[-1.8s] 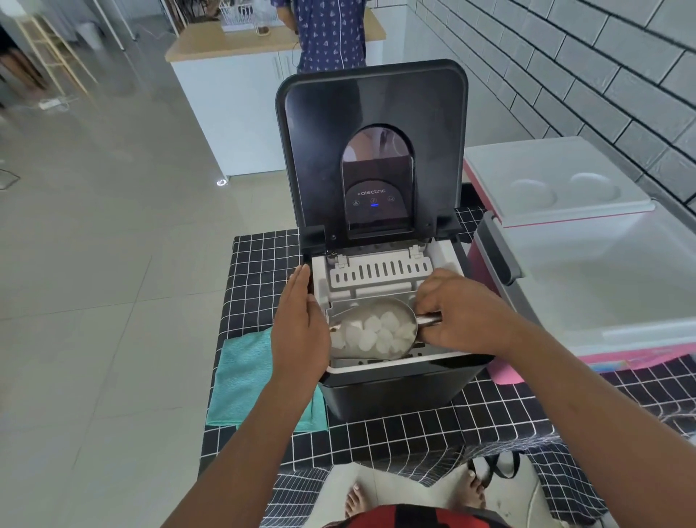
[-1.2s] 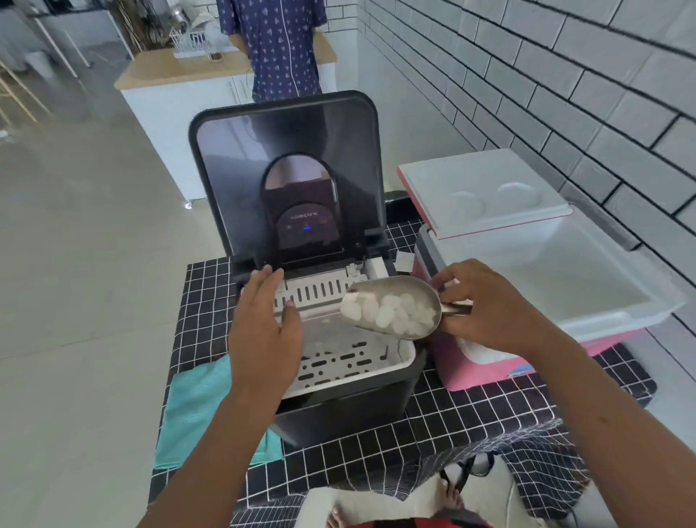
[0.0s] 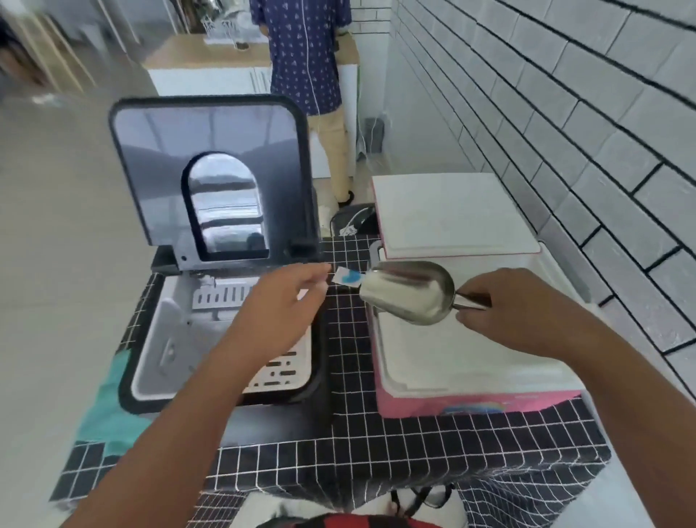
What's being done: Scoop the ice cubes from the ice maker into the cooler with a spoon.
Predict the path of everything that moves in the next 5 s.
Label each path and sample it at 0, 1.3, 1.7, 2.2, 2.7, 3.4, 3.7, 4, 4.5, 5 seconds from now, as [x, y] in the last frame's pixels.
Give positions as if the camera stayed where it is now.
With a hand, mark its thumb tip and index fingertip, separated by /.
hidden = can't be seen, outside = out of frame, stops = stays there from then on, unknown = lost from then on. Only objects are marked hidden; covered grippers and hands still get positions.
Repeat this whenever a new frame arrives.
metal ice scoop: [411, 292] [232, 358] [231, 358] [188, 374] [211, 363] [217, 358] [209, 354] [203, 340] [210, 337] [279, 294]
scoopful of ice cubes: hidden hidden hidden hidden hidden [198, 361] [195, 361] [183, 346] [210, 343] [283, 304]
left hand: [323, 283]/[332, 264] [162, 323]/[144, 275] [164, 321]/[144, 274] [162, 323]/[145, 275] [162, 323]/[145, 275] [162, 323]/[148, 276] [154, 314]/[149, 278] [142, 315]/[151, 284] [146, 315]/[153, 283] [172, 294]/[176, 262]
right hand: [458, 311]/[476, 327] [261, 355]/[269, 357] [256, 358]/[271, 365] [216, 365]/[221, 371] [243, 359]/[241, 365] [252, 364]/[260, 361] [248, 354]/[250, 344] [243, 342]/[245, 334] [247, 349]/[256, 328] [317, 319]/[323, 308]

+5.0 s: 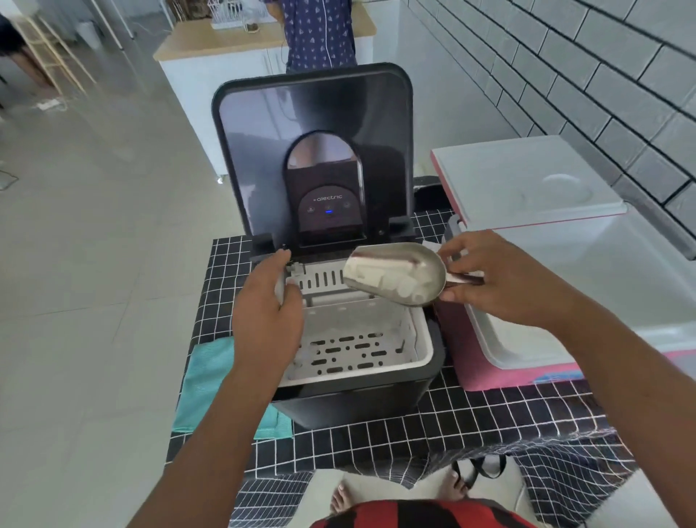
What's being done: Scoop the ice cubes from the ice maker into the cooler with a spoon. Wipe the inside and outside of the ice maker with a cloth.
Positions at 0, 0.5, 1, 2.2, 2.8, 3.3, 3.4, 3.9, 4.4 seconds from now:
metal ice scoop: [399, 273] [594, 257] [623, 278] [508, 334] [523, 329] stops
scoopful of ice cubes: [396, 283] [597, 264] hidden hidden hidden hidden hidden hidden hidden
left hand: [290, 281]/[287, 249] [510, 250]/[500, 227] [479, 286]/[468, 236] [489, 276]/[470, 248] [472, 247]/[477, 227] [74, 359]/[88, 335] [50, 392]/[65, 369] [180, 387]/[183, 375] [212, 367]/[212, 369]
right hand: [437, 296]/[438, 284] [628, 281]/[653, 290] [676, 284]/[678, 284] [562, 337]/[543, 333] [517, 265]/[506, 259] [222, 322]/[210, 303] [172, 337]/[165, 314] [235, 365]/[246, 329] [242, 360]/[244, 366]

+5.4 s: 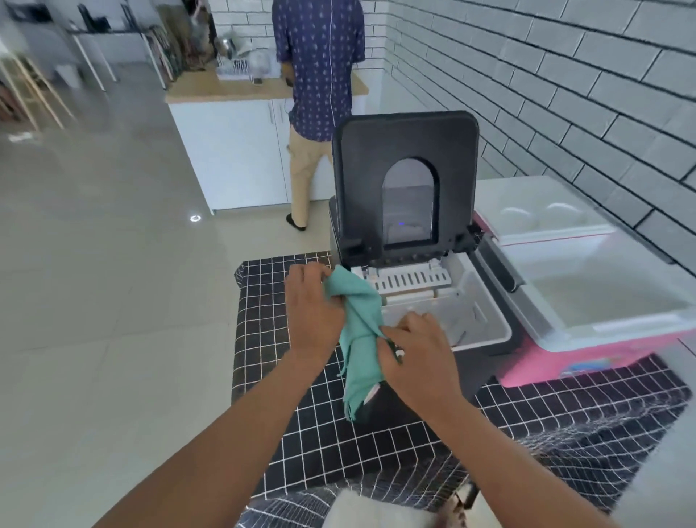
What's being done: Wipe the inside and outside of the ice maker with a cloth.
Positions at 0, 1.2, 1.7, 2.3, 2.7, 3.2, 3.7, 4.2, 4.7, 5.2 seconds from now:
teal cloth: [360, 335] [360, 325] [364, 338] [396, 379] [428, 384] [435, 386] [496, 370] [532, 343] [512, 311] [517, 311]
left hand: [330, 300]/[329, 278] [359, 309]/[369, 283] [363, 315]/[370, 298] [424, 373]/[398, 346] [455, 367]/[439, 344] [435, 373]/[399, 352] [488, 367]/[468, 342] [512, 360]/[492, 336] [483, 360]/[476, 336] [483, 356]/[476, 336]
right hand: [381, 340]/[381, 334] [432, 357]/[421, 335] [444, 362]/[433, 335] [496, 344]/[472, 329] [513, 346]/[489, 328] [517, 348]/[494, 326] [512, 352]/[507, 333] [531, 339]/[515, 318] [490, 283]/[470, 270] [498, 296]/[478, 278]

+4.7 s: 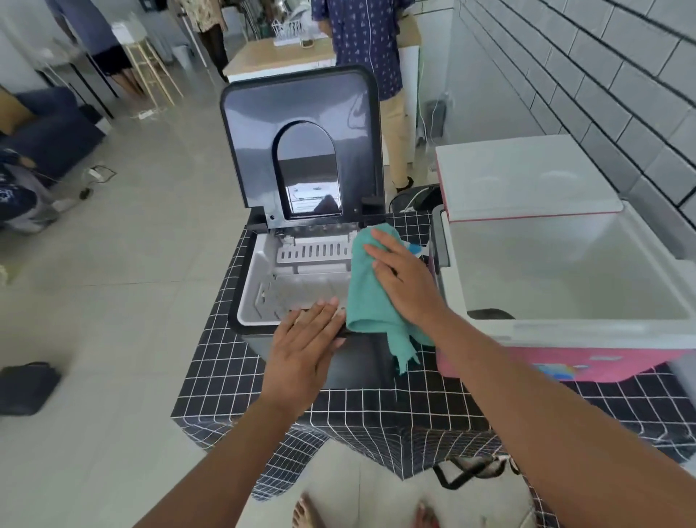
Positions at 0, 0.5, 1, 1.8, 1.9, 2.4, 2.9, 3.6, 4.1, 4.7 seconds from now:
teal cloth: [378, 292] [381, 292] [380, 317] [381, 319] [387, 312] [392, 273] [362, 352] [275, 357] [226, 348] [237, 283]
left hand: [339, 336]/[341, 312] [337, 333]/[337, 312] [338, 333]/[338, 314] [335, 334]/[339, 314] [334, 334]/[339, 313] [334, 332]/[338, 313] [321, 333]/[324, 320] [292, 353]/[285, 318] [226, 319]/[237, 308] [236, 277]/[259, 255]
right hand: [376, 260]/[364, 244] [384, 274]/[366, 254] [385, 307]/[367, 288] [387, 335]/[369, 293] [393, 323]/[370, 280] [399, 280]/[365, 243] [368, 340]/[364, 315] [293, 320]/[292, 315] [273, 330]/[283, 315] [258, 332]/[265, 317]

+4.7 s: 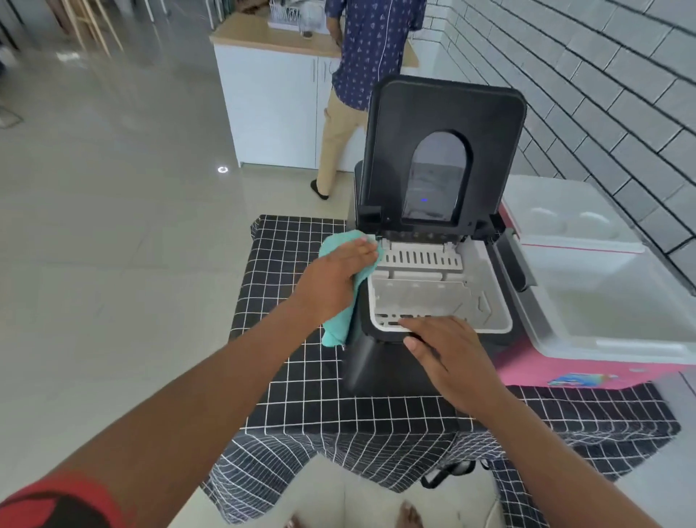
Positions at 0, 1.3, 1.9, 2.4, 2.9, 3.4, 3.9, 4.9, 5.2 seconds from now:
teal cloth: [343, 283] [340, 311] [318, 197] [285, 177] [360, 270] [385, 278] [451, 286] [460, 256] [460, 229]
black ice maker lid: [442, 158] [442, 158] [440, 161] [446, 212] [437, 276] [448, 283] stops
left hand: [342, 277]/[373, 256] [314, 252]/[318, 237] [304, 137]/[312, 131] [285, 105]/[309, 94] [399, 207]/[386, 216] [411, 223]/[406, 235] [437, 196]/[421, 193] [404, 240]/[386, 215] [402, 239]/[387, 212]
right hand: [408, 340]/[399, 323] [417, 257]/[405, 236] [429, 116]/[445, 78] [487, 197]/[479, 203] [439, 338]/[451, 296] [435, 252]/[427, 251] [483, 226]/[493, 250] [463, 242]/[454, 220] [454, 212]/[455, 189]

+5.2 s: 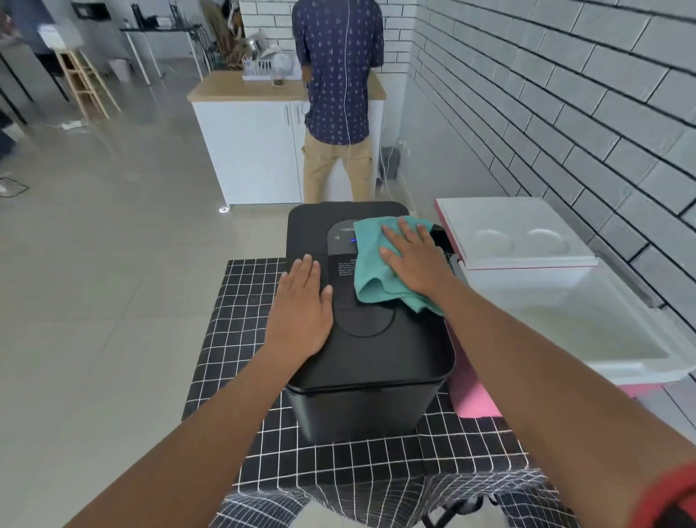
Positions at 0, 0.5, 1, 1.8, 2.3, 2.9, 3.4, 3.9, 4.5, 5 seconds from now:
teal cloth: [394, 265] [402, 357] [384, 274] [386, 351] [335, 300] [339, 306] [403, 347] [436, 337] [412, 320] [308, 332]
left hand: [325, 284]/[312, 258] [325, 285]/[311, 259] [325, 285]/[311, 257] [418, 316]/[371, 282] [328, 268]/[317, 237] [331, 277]/[317, 245] [412, 315]/[375, 283] [380, 297]/[345, 283] [377, 281]/[373, 277] [252, 292]/[237, 290]
right hand: [384, 249]/[385, 225] [384, 347]/[382, 309] [377, 259]/[378, 234] [448, 283]/[451, 253] [392, 268]/[403, 244] [395, 269]/[404, 243] [439, 280]/[427, 266] [452, 289]/[450, 289] [444, 267]/[434, 264] [330, 267]/[332, 276]

